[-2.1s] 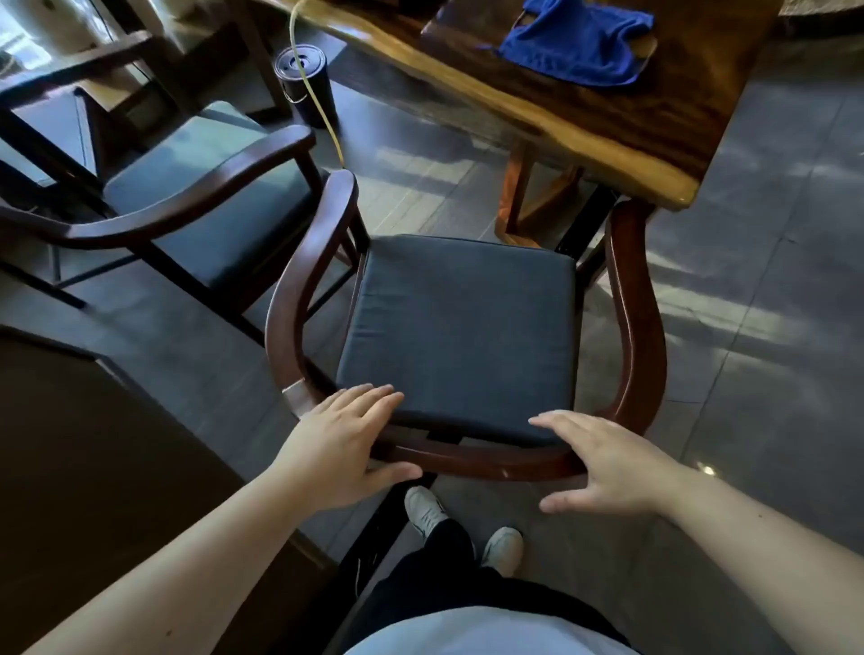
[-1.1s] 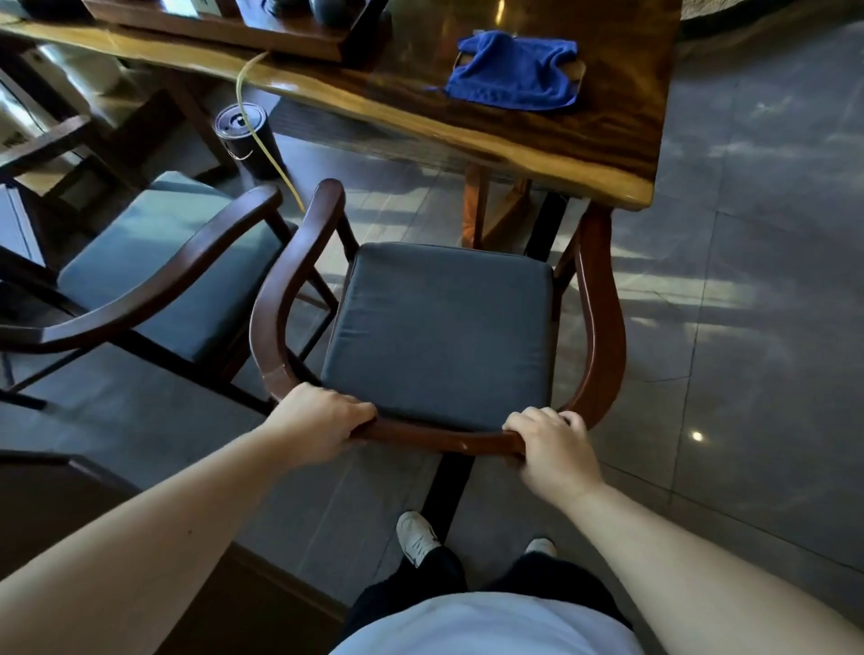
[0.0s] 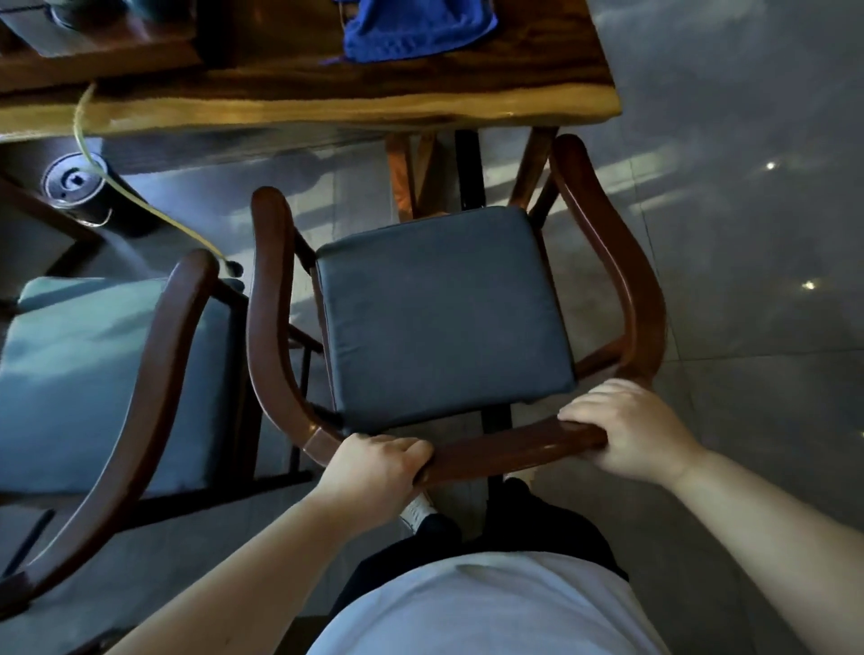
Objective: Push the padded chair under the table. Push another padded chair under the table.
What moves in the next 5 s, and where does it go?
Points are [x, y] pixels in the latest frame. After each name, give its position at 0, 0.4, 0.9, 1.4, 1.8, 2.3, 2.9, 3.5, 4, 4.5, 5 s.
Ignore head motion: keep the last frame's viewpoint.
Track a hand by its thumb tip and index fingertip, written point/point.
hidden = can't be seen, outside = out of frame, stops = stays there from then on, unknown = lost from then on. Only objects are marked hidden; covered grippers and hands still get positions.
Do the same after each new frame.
padded wooden armchair: [443, 321] [423, 299] [430, 296] [439, 282] [439, 282] [433, 284] [416, 270] [379, 270] stops
padded wooden armchair: [115, 385] [115, 385] [115, 385] [115, 385] [115, 385] [115, 385] [115, 385] [115, 385] [115, 385] [123, 391] [132, 381]
left hand: [420, 473]/[414, 468] [346, 426]/[350, 412] [455, 422]/[462, 402] [488, 393]/[495, 383] [467, 416]/[479, 383] [402, 396]/[406, 380] [351, 398]/[345, 335] [137, 515]/[76, 458] outside outside outside
right hand: [578, 447]/[564, 427] [487, 428]/[494, 409] [577, 394]/[568, 388] [609, 354]/[596, 348] [602, 358]/[577, 347] [509, 388]/[513, 373] [449, 389]/[434, 323] [247, 437]/[169, 379] [113, 524]/[18, 488] [55, 604]/outside [110, 520]/[88, 511]

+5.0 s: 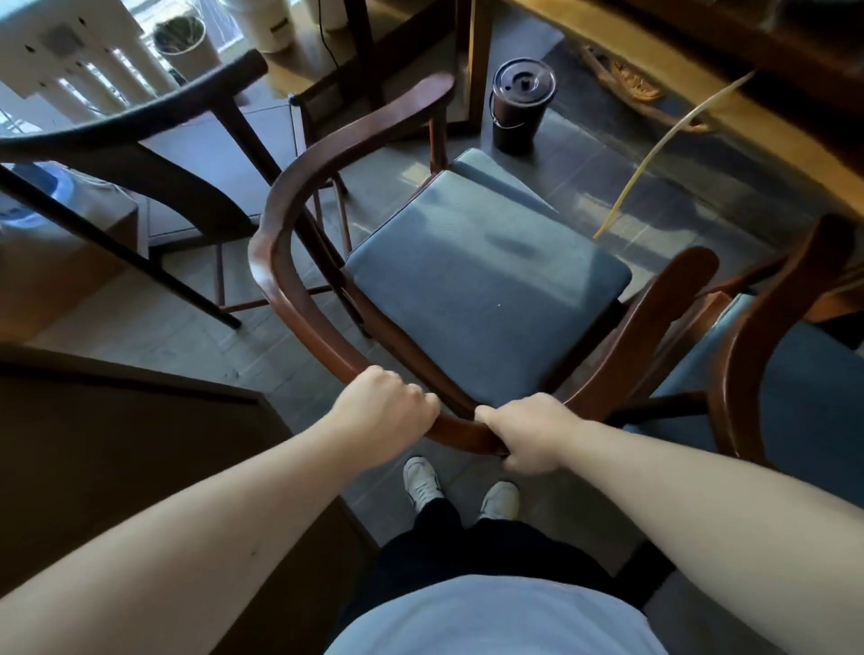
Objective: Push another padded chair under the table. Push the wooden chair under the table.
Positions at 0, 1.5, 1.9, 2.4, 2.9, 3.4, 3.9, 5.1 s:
padded wooden armchair: [479, 290] [501, 261] [498, 255] [502, 259] [500, 253] [536, 235] [555, 231] [558, 198]
left hand: [410, 406]/[410, 408] [351, 297]/[352, 285] [346, 277]/[349, 264] [326, 256]/[353, 236] [330, 223]/[338, 226] [401, 209]/[407, 201] [439, 204]/[447, 196] [243, 119]/[247, 73]
right hand: [506, 455]/[490, 426] [421, 363]/[440, 350] [408, 349]/[426, 333] [406, 350]/[427, 322] [395, 321]/[413, 312] [486, 308]/[500, 285] [516, 283]/[538, 276] [330, 172]/[344, 114]

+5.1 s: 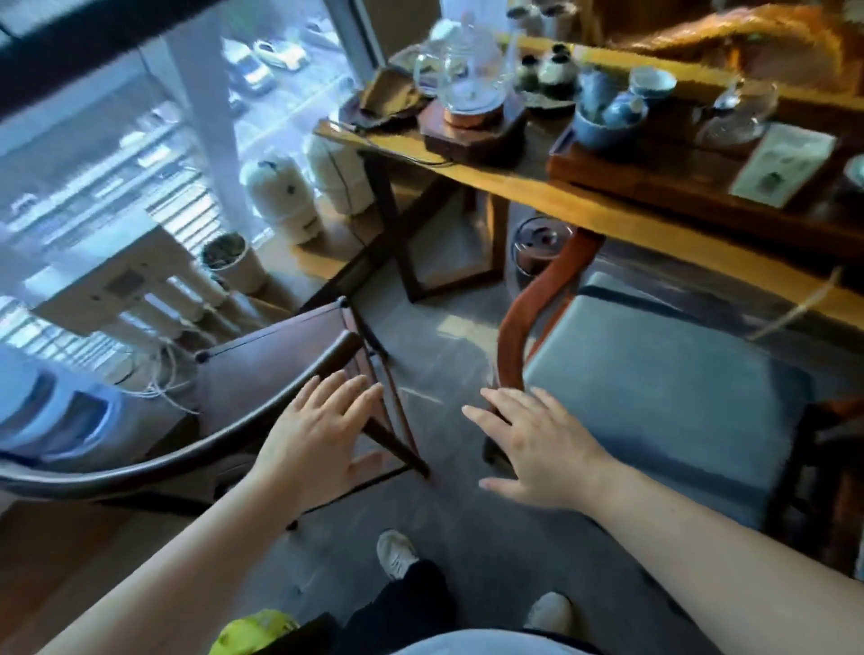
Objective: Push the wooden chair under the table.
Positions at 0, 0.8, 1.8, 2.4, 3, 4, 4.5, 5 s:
wooden chair with curved backrest: [277, 385] [277, 385] [321, 356] [325, 347] [367, 312] [381, 307] [395, 297] [414, 293]
left hand: [386, 456]/[373, 390] [215, 478]/[193, 411] [257, 420]/[261, 411] [211, 417]/[218, 411] [239, 325]/[246, 322] [250, 299]/[262, 304] [272, 272]/[278, 272] [299, 294]/[306, 277]
right hand: [480, 489]/[474, 409] [283, 447]/[248, 401] [353, 384]/[348, 381] [337, 392]/[348, 383] [333, 366]/[350, 362] [310, 365]/[321, 360] [332, 328]/[346, 326] [373, 329]/[378, 324]

